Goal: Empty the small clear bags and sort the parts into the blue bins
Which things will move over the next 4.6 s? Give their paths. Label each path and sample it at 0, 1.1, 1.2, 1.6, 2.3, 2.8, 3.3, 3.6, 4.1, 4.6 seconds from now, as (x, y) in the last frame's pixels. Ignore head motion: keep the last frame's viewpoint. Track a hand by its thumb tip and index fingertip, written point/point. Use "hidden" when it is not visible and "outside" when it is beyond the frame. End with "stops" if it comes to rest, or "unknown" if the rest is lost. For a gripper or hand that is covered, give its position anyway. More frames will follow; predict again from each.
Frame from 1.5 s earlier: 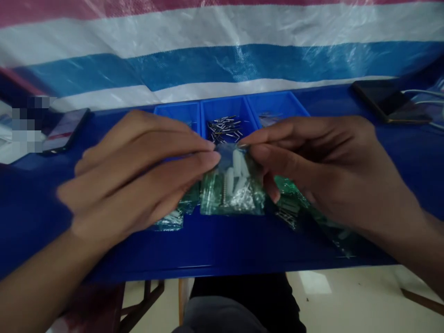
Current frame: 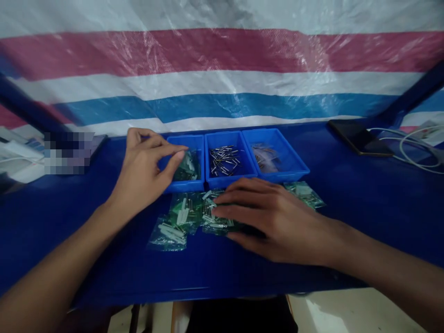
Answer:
small clear bag of screws and plugs: (216, 212) (241, 196) (237, 201) (229, 163) (259, 162) (188, 154) hidden hidden hidden hidden
small clear bag of screws and plugs: hidden (225, 219) (225, 219) (225, 219) (225, 219) (225, 219) (231, 215) (222, 217) (233, 189) (236, 187)
left hand: (183, 153)/(188, 150) (215, 196)/(221, 168) (212, 192)/(215, 183) (215, 174)/(220, 187) (220, 182)/(237, 170) (180, 143)/(175, 125) (201, 178)/(227, 164) (193, 163)/(205, 152) (209, 192)/(226, 150) unknown
right hand: (225, 228)/(211, 217) (244, 185)/(245, 167) (242, 190)/(239, 200) (238, 199)/(226, 174) (242, 183)/(254, 200) (230, 229)/(205, 215) (237, 200)/(222, 195) (232, 221)/(222, 224) (239, 210)/(237, 173) (248, 185)/(243, 161)

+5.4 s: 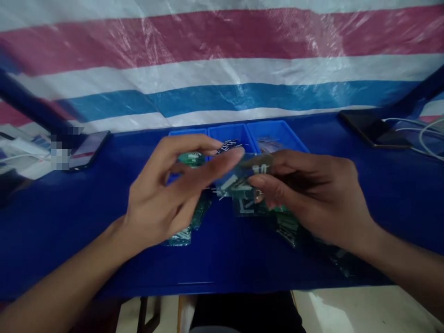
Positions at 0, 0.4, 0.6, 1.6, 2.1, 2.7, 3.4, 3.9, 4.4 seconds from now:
small clear bag of screws and plugs: (244, 173) (194, 142) (191, 158) (191, 158) hidden hidden hidden hidden hidden
small clear bag of screws and plugs: (189, 214) (189, 214) (189, 214) (242, 192) (224, 165) (232, 194) (192, 154) (197, 157) hidden
small clear bag of screws and plugs: hidden hidden hidden hidden (192, 215) (198, 213) (201, 212) (213, 214) (240, 183)
left hand: (209, 172)/(240, 166) (182, 149)/(196, 141) (192, 159)/(199, 149) (214, 188)/(245, 189) (216, 174)/(218, 169) (201, 175)/(238, 168) (178, 165)/(204, 150) (184, 164)/(219, 157) (206, 186)/(238, 165)
right hand: (239, 184)/(248, 188) (234, 208)/(213, 196) (215, 280)/(194, 237) (247, 189)/(238, 193) (247, 190)/(243, 156) (243, 182)/(238, 171) (219, 255)/(209, 240) (227, 232)/(213, 234) (260, 177)/(269, 156)

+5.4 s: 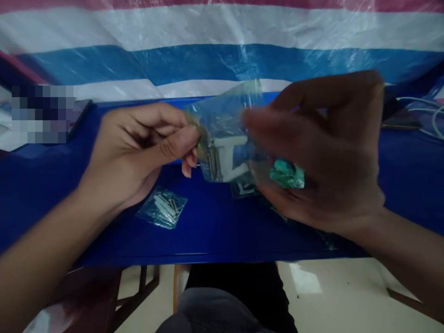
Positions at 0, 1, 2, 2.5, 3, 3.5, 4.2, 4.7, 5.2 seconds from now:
small clear bag of screws and plugs: (225, 135) (180, 129) hidden hidden hidden hidden hidden hidden hidden
small clear bag of screws and plugs: (162, 207) (162, 207) (235, 146) (235, 153) (215, 135) (233, 144) (175, 120) (176, 127) (176, 127)
small clear bag of screws and plugs: (244, 188) (244, 188) (244, 188) (244, 188) (244, 188) (239, 183) (234, 179) (246, 132) (233, 153)
left hand: (218, 146)/(203, 150) (170, 111)/(168, 106) (201, 137)/(200, 90) (196, 148)/(233, 132) (213, 139)/(204, 149) (201, 143)/(234, 149) (157, 133)/(186, 128) (184, 126)/(192, 108) (220, 155)/(226, 145)
right hand: (238, 155)/(229, 133) (203, 256)/(182, 217) (244, 161)/(231, 134) (253, 145)/(246, 130) (253, 149)/(218, 137) (229, 156)/(246, 184) (242, 187)/(226, 181) (265, 135)/(254, 111) (237, 167)/(230, 155)

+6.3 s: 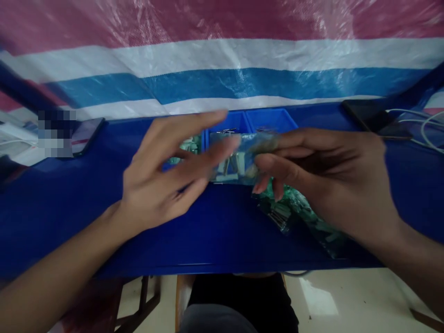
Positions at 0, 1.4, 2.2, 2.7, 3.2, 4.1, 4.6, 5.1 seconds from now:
small clear bag of screws and plugs: (239, 159) (186, 147) (184, 132) hidden hidden hidden hidden hidden
small green-tinted bag of parts: hidden (262, 184) (206, 147) (202, 141) (213, 162) (247, 158) (194, 123) (187, 139)
small clear bag of screws and plugs: hidden hidden hidden hidden (246, 214) (246, 214) (246, 214) (242, 203)
small clear bag of screws and plugs: (279, 213) (279, 213) (269, 221) (230, 233) (232, 229) stops
left hand: (215, 167)/(241, 142) (195, 149)/(213, 130) (207, 152)/(214, 152) (207, 151)/(205, 135) (210, 152)/(224, 135) (214, 159)/(232, 128) (175, 119)/(181, 126) (179, 147)/(202, 131)
right hand: (243, 172)/(255, 161) (257, 183)/(245, 194) (290, 274)/(266, 216) (256, 224)/(217, 225) (231, 156)/(223, 165) unknown

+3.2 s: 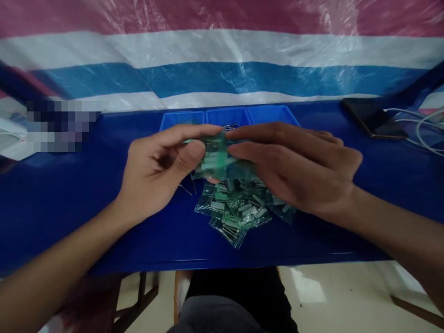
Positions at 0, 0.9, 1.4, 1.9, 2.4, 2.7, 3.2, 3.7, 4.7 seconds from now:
small green-tinted bag of parts: (216, 158) (251, 155) (196, 117) (187, 135) (186, 132) (186, 132) (186, 132) (186, 132) hidden
small clear bag of screws and plugs: (248, 211) (248, 211) (248, 211) (242, 200) (240, 146) (248, 180) (246, 179) (244, 183) (179, 151)
left hand: (214, 148)/(227, 131) (216, 155)/(237, 124) (176, 113)/(182, 121) (178, 143)/(203, 127) (196, 146)/(200, 100) (219, 174)/(258, 165) (216, 174)/(236, 173) (229, 172)/(234, 188) (171, 133)/(178, 131)

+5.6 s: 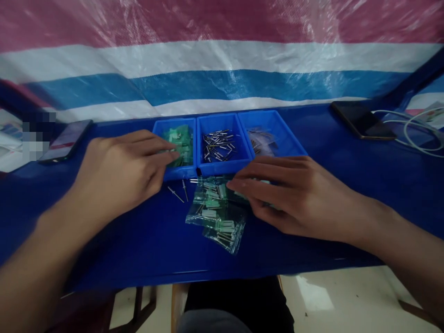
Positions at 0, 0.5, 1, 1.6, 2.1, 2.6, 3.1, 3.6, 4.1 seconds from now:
small clear bag of screws and plugs: (251, 188) (254, 189) (224, 180) (220, 169) (251, 165) (215, 167) (177, 142) (177, 138) (177, 138)
left hand: (165, 161)/(185, 163) (174, 165)/(220, 146) unknown
right hand: (248, 191)/(227, 193) (244, 181)/(222, 182) (239, 189)/(245, 198) (245, 186)/(245, 212) (260, 165)/(243, 174) (249, 178)/(240, 146) (230, 231)/(209, 223) (227, 238)/(213, 236) (222, 225)/(203, 222)

